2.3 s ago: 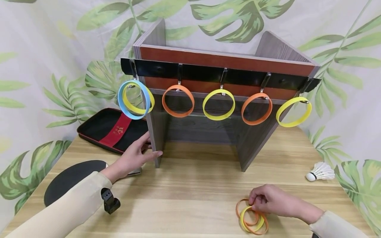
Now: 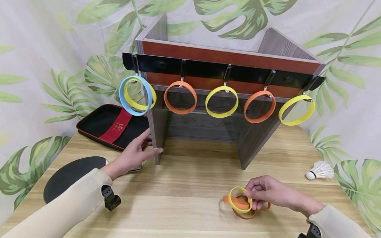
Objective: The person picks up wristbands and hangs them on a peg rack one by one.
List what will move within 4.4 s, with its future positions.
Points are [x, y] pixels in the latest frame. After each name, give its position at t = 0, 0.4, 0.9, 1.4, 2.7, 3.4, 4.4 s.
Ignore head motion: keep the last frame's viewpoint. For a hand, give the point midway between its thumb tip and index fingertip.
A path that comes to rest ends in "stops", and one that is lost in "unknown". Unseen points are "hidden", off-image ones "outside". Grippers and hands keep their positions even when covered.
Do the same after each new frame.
yellow wristband: [240, 199] [234, 197] [212, 170] [189, 129] [182, 98] stops
orange wristband: [237, 203] [239, 231] stops
right hand: [239, 195] [235, 191] [218, 167] [201, 133] [188, 110] [194, 128] [227, 213]

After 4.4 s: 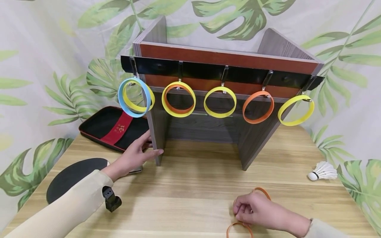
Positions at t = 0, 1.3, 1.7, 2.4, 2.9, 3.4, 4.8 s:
orange wristband: [239, 231] [237, 222] [227, 193] [224, 121] [221, 101] stops
right hand: [227, 214] [230, 209] [228, 183] [235, 116] [232, 102] [229, 101] [224, 157]

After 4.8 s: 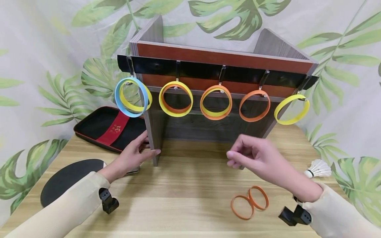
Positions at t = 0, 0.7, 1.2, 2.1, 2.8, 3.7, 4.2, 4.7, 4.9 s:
orange wristband: [242, 208] [242, 208] [243, 209] [237, 188] [243, 150] [259, 103] [256, 108] stops
right hand: [222, 156] [234, 192] [237, 198] [236, 184] [249, 150] [260, 114] [256, 121] [257, 126] [257, 133]

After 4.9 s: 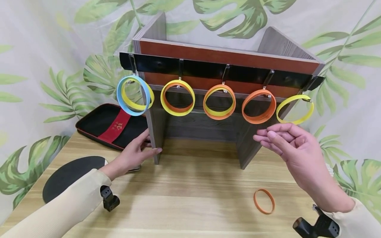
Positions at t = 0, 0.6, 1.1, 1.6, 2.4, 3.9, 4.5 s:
orange wristband: [264, 201] [264, 201] [264, 201] [266, 202] [263, 183] [335, 112] [302, 109]
right hand: [260, 133] [255, 173] [259, 191] [262, 196] [262, 181] [336, 115] [303, 112]

